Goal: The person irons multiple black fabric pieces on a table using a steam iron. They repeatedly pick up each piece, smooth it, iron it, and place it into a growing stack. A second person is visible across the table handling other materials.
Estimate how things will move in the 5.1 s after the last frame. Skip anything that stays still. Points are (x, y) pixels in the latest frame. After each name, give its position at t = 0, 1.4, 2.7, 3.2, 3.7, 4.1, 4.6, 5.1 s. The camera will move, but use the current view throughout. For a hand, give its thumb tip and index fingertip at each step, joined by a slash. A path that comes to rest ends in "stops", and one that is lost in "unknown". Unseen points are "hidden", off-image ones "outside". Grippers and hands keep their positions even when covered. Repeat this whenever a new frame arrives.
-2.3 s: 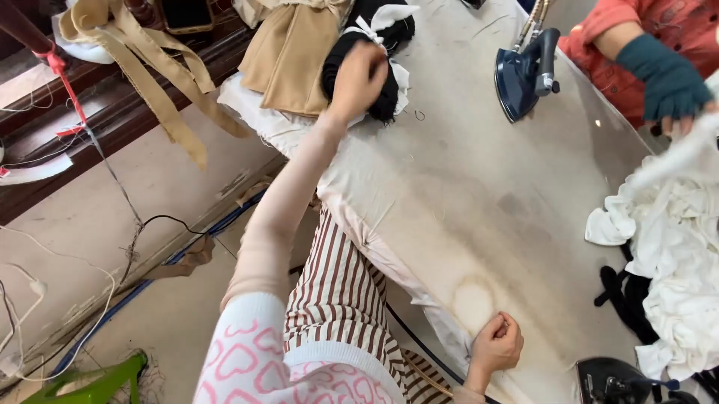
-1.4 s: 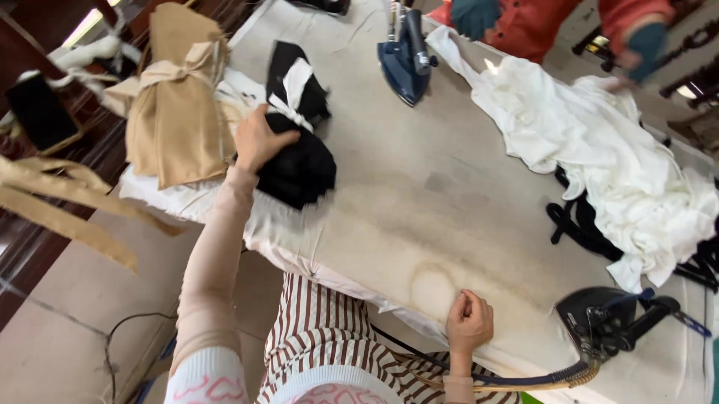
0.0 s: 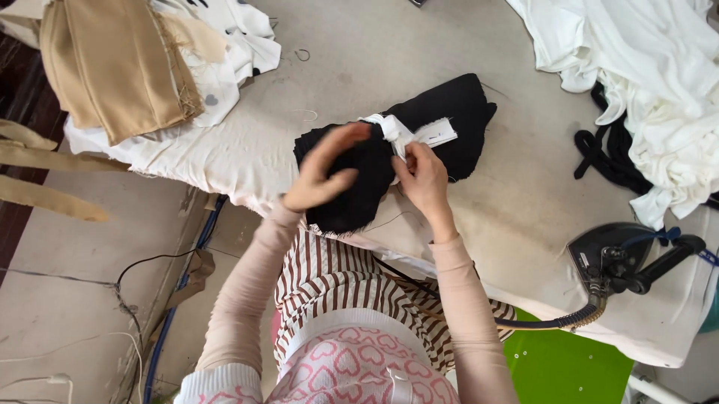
large stack of black fabric pieces: (388, 151) (315, 79) (273, 68) (273, 68) (273, 68) (280, 49) (278, 59) (266, 47)
white cloth tie strip: (402, 132) (435, 200) (409, 255) (366, 242) (94, 59) (44, 9) stops
left hand: (356, 175)/(359, 123) (261, 28)/(260, 17) (377, 253)/(372, 255) (282, 227)/(278, 232) outside (188, 33)/(171, 10) outside (250, 127)/(237, 119)
right hand: (393, 159)/(404, 159) (462, 230)/(457, 215) (479, 236)/(467, 237) (486, 255)/(488, 242) (414, 213)/(409, 208) (284, 162)/(285, 143) (353, 108)/(348, 112) (288, 145)/(290, 117)

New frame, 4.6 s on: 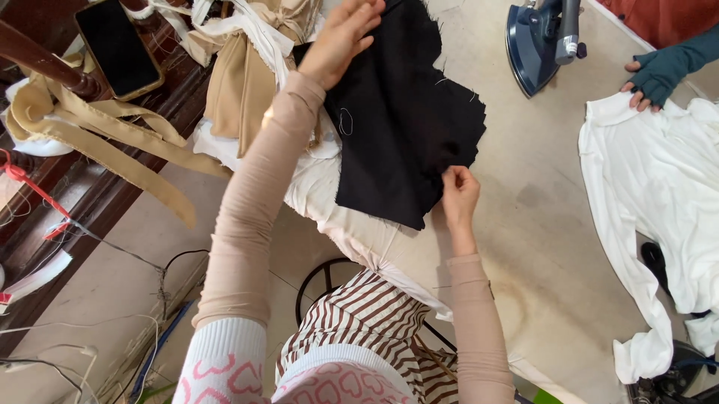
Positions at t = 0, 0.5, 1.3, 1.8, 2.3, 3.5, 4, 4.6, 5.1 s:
large stack of black fabric pieces: (399, 118) (390, 105) (397, 114) (396, 103) (357, 142) (361, 142) (361, 148) stops
left hand: (369, 10)/(375, 2) (352, 166)/(341, 156) (372, 150)/(337, 131) (405, 144)/(368, 122) (308, 151)/(294, 128) (304, 168)/(295, 140) (323, 119)/(319, 108) (331, 123)/(338, 108) (337, 104)/(324, 82)
right hand: (450, 172)/(444, 175) (390, 194)/(401, 171) (479, 168)/(491, 154) (440, 133)/(457, 129) (393, 197)/(405, 195) (430, 139)/(430, 135) (402, 134)/(412, 111) (374, 116)/(381, 109) (379, 108)/(387, 92)

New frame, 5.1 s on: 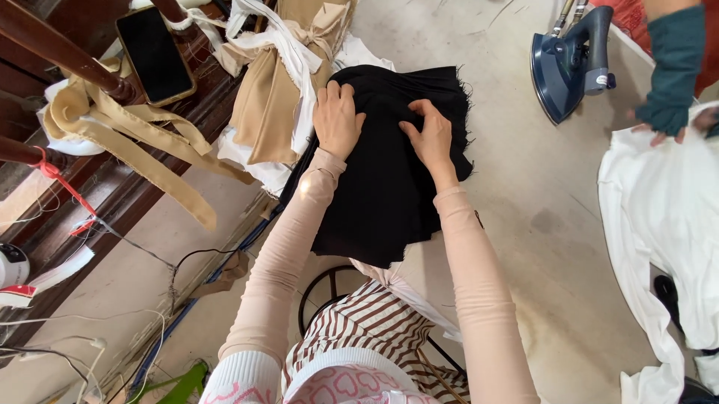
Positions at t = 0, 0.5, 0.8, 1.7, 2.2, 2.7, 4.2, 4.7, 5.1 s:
large stack of black fabric pieces: (380, 163) (370, 177) (364, 138) stops
small set of black fabric panels: hidden (408, 141) (424, 222) (552, 291) (591, 315) (583, 301) stops
black steam iron with hose: (699, 394) (699, 394) (699, 394) (699, 394) outside (682, 399) (616, 367) (608, 353) (544, 248)
left hand: (360, 117)/(350, 96) (376, 155)/(386, 148) (379, 202)/(391, 188) (488, 215)/(489, 205) (500, 297)/(517, 268) (435, 226)/(428, 188) (420, 197)/(407, 171) (424, 199)/(407, 171) (415, 195)/(403, 169)
right hand: (401, 124)/(411, 109) (407, 146)/(423, 115) (470, 216)/(472, 207) (598, 349)/(627, 337) outside outside (639, 355)/(630, 377) (633, 337)/(628, 363) (556, 223)/(559, 242)

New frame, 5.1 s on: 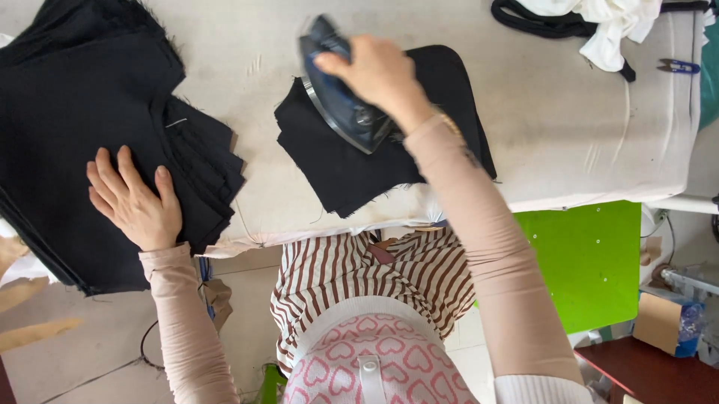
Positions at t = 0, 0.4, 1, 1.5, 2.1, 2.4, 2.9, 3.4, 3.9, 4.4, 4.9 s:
small set of black fabric panels: (376, 135) (376, 135) (376, 135) (383, 135) (377, 142) (266, 115) (140, 154) (141, 128) (149, 122) (149, 109) (161, 112)
black steam iron with hose: (343, 90) (396, 104) (541, 93) (552, 70) stops
left hand: (158, 165)/(124, 148) (163, 168)/(127, 149) (164, 165)/(129, 149) (261, 139)/(241, 113) (335, 101)/(319, 72) (245, 161)/(237, 156) (86, 199)/(10, 203) (54, 194)/(31, 184) (46, 169)/(27, 153) (63, 132)/(43, 124) outside
right hand: (317, 58)/(351, 70) (386, 75)/(408, 89) (563, 44)/(580, 42) (445, 104)/(478, 72) (444, 90)/(457, 75) (354, 27)/(363, 1) (190, 157)/(168, 113) (189, 163)/(177, 121) stops

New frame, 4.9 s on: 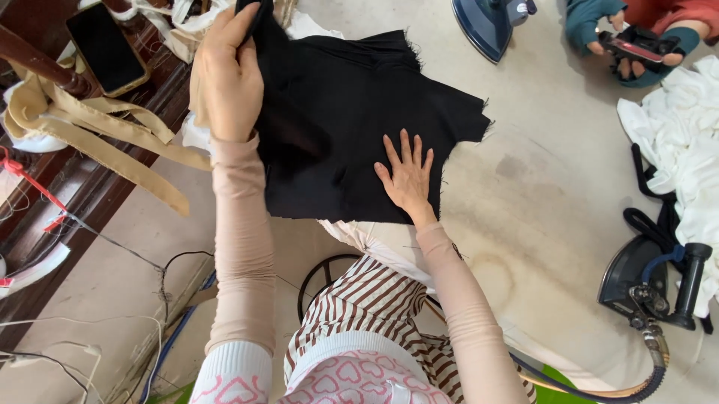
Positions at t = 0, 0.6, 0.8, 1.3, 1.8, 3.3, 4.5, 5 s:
small set of black fabric panels: (393, 126) (404, 143) stops
small set of black fabric panels: (275, 84) (492, 291) (515, 315) (507, 248) (513, 245) (526, 266) (526, 238) (531, 228)
left hand: (247, 43)/(261, 7) (476, 262)/(528, 239) (458, 285)/(468, 276) (464, 197)/(477, 178) (477, 250)/(487, 214) (487, 233)/(492, 231) (485, 190)/(488, 180) (486, 215)/(499, 186)
right hand: (378, 163)/(387, 136) (518, 270)/(526, 263) (553, 319)/(561, 314) (580, 266)/(611, 259) (547, 275)/(578, 264) (599, 295)/(618, 299) (596, 240)/(619, 238) (682, 270)/(692, 283)

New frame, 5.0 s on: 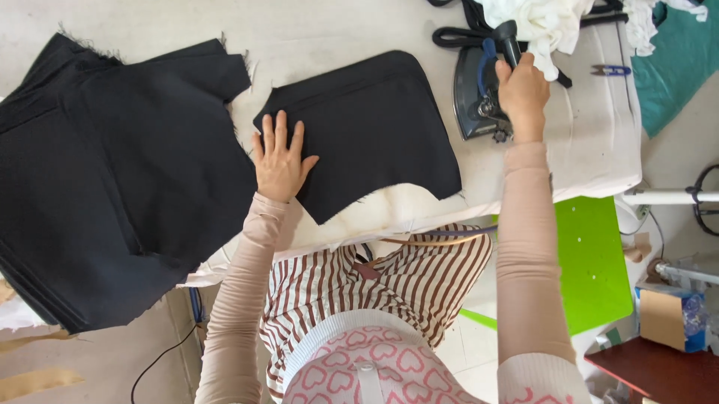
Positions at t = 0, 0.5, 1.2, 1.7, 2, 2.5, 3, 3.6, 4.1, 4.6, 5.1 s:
black steam iron with hose: (485, 90) (504, 119) (502, 141) (498, 141) (499, 141) (506, 137) (506, 137) (506, 137) (498, 138) (508, 139) (450, 165)
left hand: (316, 153)/(297, 121) (351, 182)/(355, 173) (415, 173)/(439, 167) (453, 202)/(456, 162) (449, 185)/(448, 173) (427, 164)/(436, 147) (425, 159)/(431, 136) (435, 154)/(437, 142) (448, 193)/(455, 157) (462, 212)/(465, 169) (278, 200)/(261, 172)
right hand: (503, 62)/(518, 66) (523, 84)/(527, 107) (518, 107)/(525, 130) (513, 110)/(525, 128) (518, 114)/(542, 99) (448, 146)/(450, 135) (453, 126)/(442, 139) (449, 147)/(453, 134) (515, 109)/(532, 104) (533, 124)/(527, 139) (447, 139)/(466, 154)

